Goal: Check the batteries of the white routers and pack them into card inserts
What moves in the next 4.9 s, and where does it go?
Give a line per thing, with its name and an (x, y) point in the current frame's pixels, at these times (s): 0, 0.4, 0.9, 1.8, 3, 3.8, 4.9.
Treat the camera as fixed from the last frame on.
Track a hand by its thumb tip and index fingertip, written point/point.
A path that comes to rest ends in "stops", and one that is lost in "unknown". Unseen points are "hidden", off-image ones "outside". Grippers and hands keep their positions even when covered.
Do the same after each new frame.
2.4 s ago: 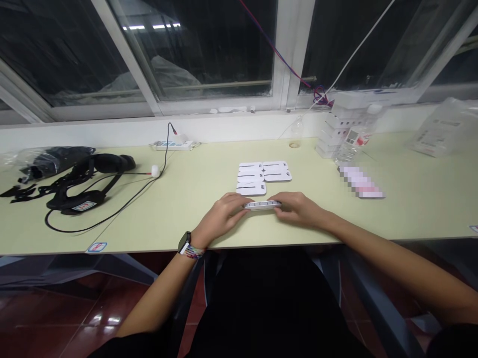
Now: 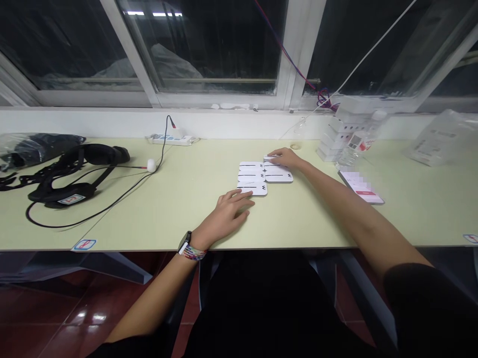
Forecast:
white pocket router: (279, 177) (279, 177) (278, 181) (279, 190) (273, 211) (263, 218) (263, 217)
white pocket router: (276, 168) (276, 168) (273, 171) (275, 178) (280, 178) stops
white router back cover: hidden hidden hidden hidden (273, 213) (263, 217) (262, 216)
left hand: (247, 211)/(256, 205) (247, 211)/(256, 206) (247, 211)/(256, 205) (246, 211)/(256, 205) (253, 218)/(267, 199) (253, 227)/(263, 211) (253, 228)/(263, 200)
right hand: (270, 160)/(267, 157) (272, 157)/(267, 152) (270, 164)/(263, 162) (271, 172)/(265, 168) (283, 210)/(275, 209) (283, 225)/(273, 224) (276, 229)/(266, 217)

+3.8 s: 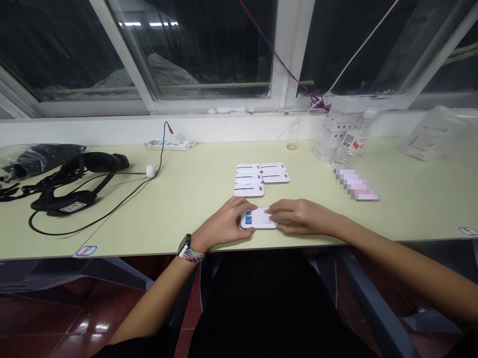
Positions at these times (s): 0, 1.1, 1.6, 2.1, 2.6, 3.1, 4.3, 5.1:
white router back cover: (259, 218) (259, 217) (261, 212) (279, 171) stops
black router battery: hidden hidden (261, 218) (261, 218) (258, 218) (260, 219) (276, 210) (288, 215)
left hand: (251, 228)/(260, 212) (251, 229)/(260, 201) (252, 229)/(258, 196) (253, 230)/(255, 191) (249, 230)/(251, 191) (245, 230)/(248, 192) (247, 230)/(250, 193) (247, 230)/(250, 196)
right hand: (280, 225)/(271, 224) (274, 229)/(263, 218) (276, 206)/(280, 212) (283, 173)/(280, 164) (259, 215)/(256, 219) (253, 219)/(253, 221) (283, 213)/(280, 204) (302, 220)/(296, 208)

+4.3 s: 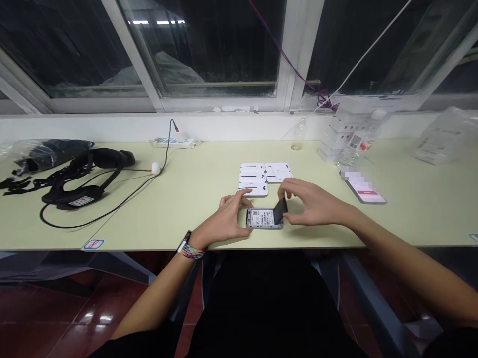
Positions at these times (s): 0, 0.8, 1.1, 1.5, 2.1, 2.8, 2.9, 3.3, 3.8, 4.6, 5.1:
black router battery: (280, 210) (292, 215) (292, 215) (292, 215) (292, 214) (292, 214) (292, 214) (292, 214) (279, 208) (264, 217) (259, 218)
right hand: (287, 214)/(284, 204) (305, 221)/(300, 209) (305, 222)/(299, 209) (306, 222)/(299, 209) (305, 221)/(299, 208) (306, 220)/(300, 207) (305, 220)/(300, 207) (305, 220)/(300, 207) (279, 213)/(276, 187) (262, 222)/(257, 224) (264, 250)/(252, 214)

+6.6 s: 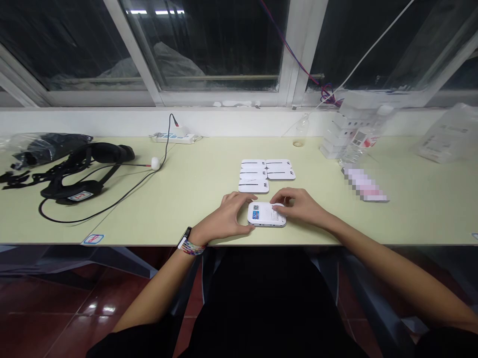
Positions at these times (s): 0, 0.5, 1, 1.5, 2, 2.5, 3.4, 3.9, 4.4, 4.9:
white pocket router: (279, 163) (279, 163) (279, 163) (279, 163) (279, 163) (279, 163) (279, 163) (276, 166) (276, 175) (277, 175)
white pocket router: (267, 216) (267, 217) (268, 213) (271, 213) (275, 221) (278, 171) (276, 157) (276, 156) (277, 163) (277, 164)
white pocket router: (282, 174) (282, 174) (282, 174) (282, 174) (282, 174) (282, 174) (282, 174) (279, 176) (280, 186) (281, 186)
left hand: (251, 227)/(258, 201) (253, 227)/(259, 209) (256, 217)/(265, 207) (258, 217)/(270, 209) (257, 211)/(263, 198) (249, 208)/(259, 197) stops
right hand: (276, 207)/(272, 207) (280, 229)/(271, 216) (283, 217)/(271, 210) (282, 219)/(272, 210) (277, 229)/(266, 212) (279, 178)/(272, 169) (276, 156)/(270, 153) (274, 161)/(267, 159) (275, 169)/(269, 165) (275, 169)/(269, 165)

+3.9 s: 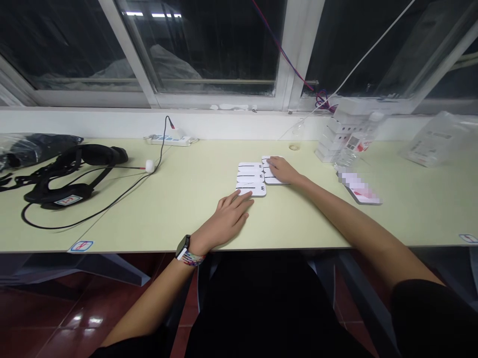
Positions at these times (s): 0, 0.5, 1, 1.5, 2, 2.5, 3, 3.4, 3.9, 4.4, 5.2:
white pocket router: (273, 170) (274, 178) (274, 178) (279, 178) stops
white pocket router: (277, 180) (278, 190) (279, 190) (283, 197) (278, 218) (264, 221) stops
white router back cover: hidden hidden hidden hidden (275, 218) (263, 219) (262, 220) (262, 219) (261, 220) (263, 220) (256, 180)
left hand: (246, 213)/(256, 203) (247, 213)/(257, 203) (247, 213)/(257, 203) (247, 213)/(258, 202) (261, 232)/(266, 196) (253, 228)/(263, 212) (255, 231)/(263, 213) (256, 232)/(263, 210) (258, 232)/(265, 202) (255, 232)/(264, 200) (257, 232)/(258, 197)
right hand: (270, 165)/(264, 162) (272, 172)/(266, 168) (272, 173)/(266, 169) (290, 212)/(277, 206) (280, 213)/(273, 215) (286, 224)/(272, 223) (283, 228)/(280, 227) (279, 224)/(279, 228) (278, 224)/(273, 226) (276, 230)/(267, 217) (266, 176)/(261, 174)

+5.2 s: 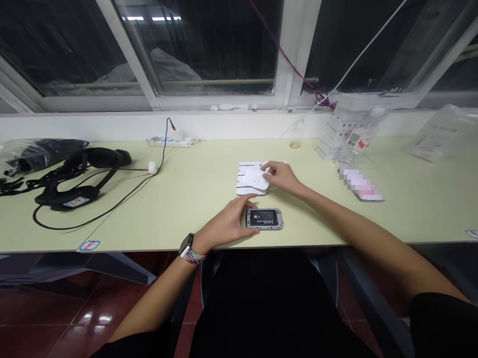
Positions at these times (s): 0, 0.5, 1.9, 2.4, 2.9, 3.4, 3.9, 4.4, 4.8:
black router battery: (264, 218) (264, 218) (263, 218) (270, 210) (293, 216) stops
right hand: (266, 175)/(261, 172) (261, 190)/(261, 193) (255, 210)/(250, 212) (268, 218)/(265, 207) (304, 222)/(300, 207) stops

